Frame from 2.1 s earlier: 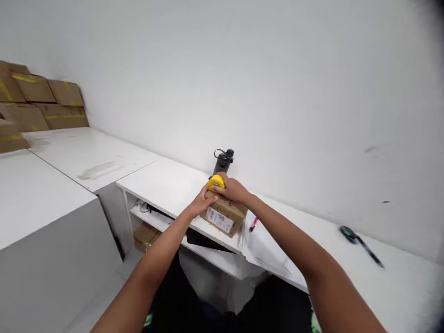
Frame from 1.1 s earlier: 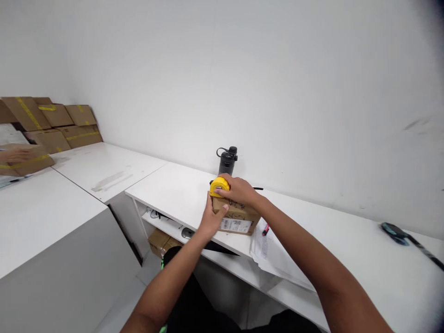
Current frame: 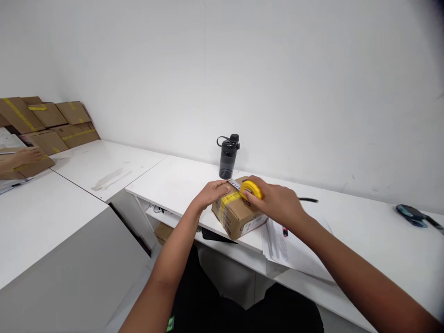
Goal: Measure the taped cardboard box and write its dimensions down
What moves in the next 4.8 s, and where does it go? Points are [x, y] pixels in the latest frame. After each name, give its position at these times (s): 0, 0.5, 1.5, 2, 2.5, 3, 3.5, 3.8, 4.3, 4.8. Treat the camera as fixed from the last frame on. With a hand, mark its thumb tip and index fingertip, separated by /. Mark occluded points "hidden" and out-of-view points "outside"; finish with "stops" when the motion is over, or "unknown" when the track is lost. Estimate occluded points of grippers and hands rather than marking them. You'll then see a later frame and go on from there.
small cardboard box with yellow tape and white label: [239, 213] [243, 207] [227, 209] [225, 218] [227, 214] [228, 214] [229, 200] [237, 186] [237, 181] [237, 181]
yellow tape measure: [251, 191] [280, 216] [252, 183] [210, 185] [261, 203] [248, 198] [281, 185] [406, 252] [288, 230] [279, 209]
red and black pen: [285, 230] [285, 230] [285, 230] [285, 230] [285, 230] [285, 230] [285, 230] [285, 230] [285, 230] [360, 217]
left hand: [232, 188]/[235, 185] [233, 188]/[235, 183] [200, 201]/[201, 201] [209, 205]/[199, 189] [211, 204]/[207, 190] [212, 203]/[209, 189] [217, 190]/[212, 180] [237, 185]/[216, 171] [305, 229]/[294, 219] [289, 219]/[287, 214]
right hand: [245, 193]/[248, 184] [273, 218]/[275, 202] [251, 181]/[250, 170] [209, 189]/[205, 172] [255, 209]/[253, 190] [244, 202]/[245, 184] [297, 183]/[269, 174] [428, 243]/[349, 232] [318, 217]/[308, 212] [308, 209]/[296, 203]

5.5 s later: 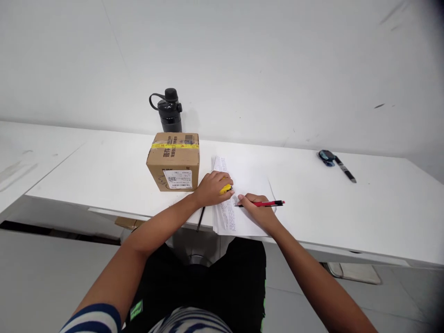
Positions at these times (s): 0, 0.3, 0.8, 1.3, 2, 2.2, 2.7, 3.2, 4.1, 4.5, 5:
left hand: [232, 193]/[234, 186] [235, 193]/[231, 189] [233, 191]/[231, 191] [234, 193]/[231, 194] [233, 193]/[231, 194] [234, 193]/[231, 194] [233, 194]/[232, 194] [230, 197]/[231, 196] stops
right hand: [239, 196]/[240, 209] [238, 197]/[239, 209] [239, 198]/[240, 210] [241, 198]/[241, 209] [241, 198]/[242, 210] [242, 197]/[244, 210] [243, 197]/[245, 209] [242, 195]/[244, 207] [244, 193]/[238, 198] stops

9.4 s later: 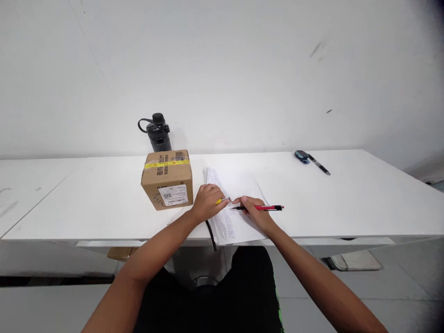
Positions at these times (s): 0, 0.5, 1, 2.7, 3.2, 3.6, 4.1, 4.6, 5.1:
yellow tape measure: [219, 201] [219, 201] [219, 201] hidden hidden hidden [247, 152] [207, 167] [199, 163]
red and black pen: [259, 208] [259, 208] [258, 208] [226, 196] stops
left hand: [227, 200]/[222, 202] [227, 199]/[222, 201] [225, 200]/[222, 202] [11, 294]/[8, 284] [66, 262]/[60, 254] [116, 192]/[120, 192] [132, 177]/[143, 174] [137, 182]/[153, 171] [142, 184]/[155, 173]

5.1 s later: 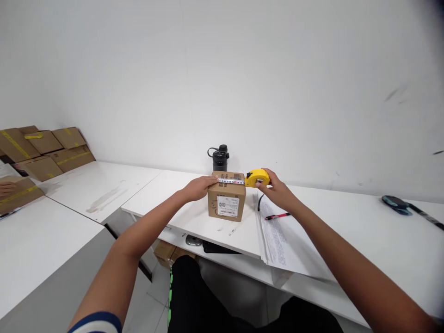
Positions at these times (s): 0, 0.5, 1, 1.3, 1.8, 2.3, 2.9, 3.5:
small cardboard box with yellow tape and white label: [227, 196] [227, 196] [227, 196] [227, 196] [227, 196] [227, 196] [226, 190] [206, 208]
yellow tape measure: [257, 179] [252, 197] [226, 204] [227, 200] [227, 192] [226, 193] [239, 212] [257, 204]
left hand: [211, 185]/[220, 180] [202, 178]/[209, 176] [217, 168]/[219, 164] [216, 170]/[217, 171] [217, 172]/[219, 173] [224, 171]/[218, 175] [244, 189]/[232, 198] [191, 223]/[183, 200]
right hand: [257, 182]/[260, 169] [246, 205]/[254, 191] [220, 207]/[231, 195] [220, 202]/[231, 191] [220, 195]/[230, 189] [220, 197]/[230, 189] [229, 212]/[241, 200] [244, 205]/[256, 198]

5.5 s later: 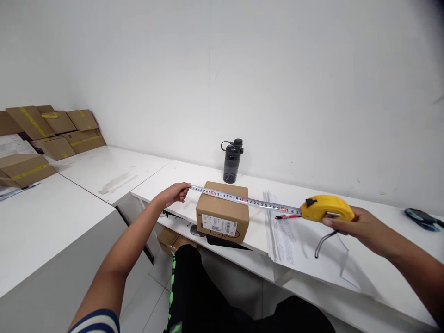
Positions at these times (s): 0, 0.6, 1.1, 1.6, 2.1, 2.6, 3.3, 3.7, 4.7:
small cardboard box with yellow tape and white label: [223, 212] [227, 213] [229, 211] [228, 207] [229, 205] [234, 199] stops
yellow tape measure: [327, 209] [269, 198] [271, 203] [271, 200] [271, 198] [267, 183] stops
red and black pen: [288, 216] [288, 216] [288, 216] [288, 216] [317, 204] [330, 232] stops
left hand: [193, 185]/[184, 193] [213, 187]/[219, 190] [213, 189]/[217, 185] [215, 188]/[218, 185] [215, 185]/[216, 182] [217, 185]/[212, 179] [216, 186]/[214, 181] stops
right hand: [321, 217]/[324, 215] [264, 208]/[257, 198] [263, 210]/[259, 202] [305, 202]/[308, 187] [303, 209]/[301, 212] [299, 225]/[303, 239] [299, 226]/[304, 241] [301, 225]/[306, 241] [302, 227]/[308, 242]

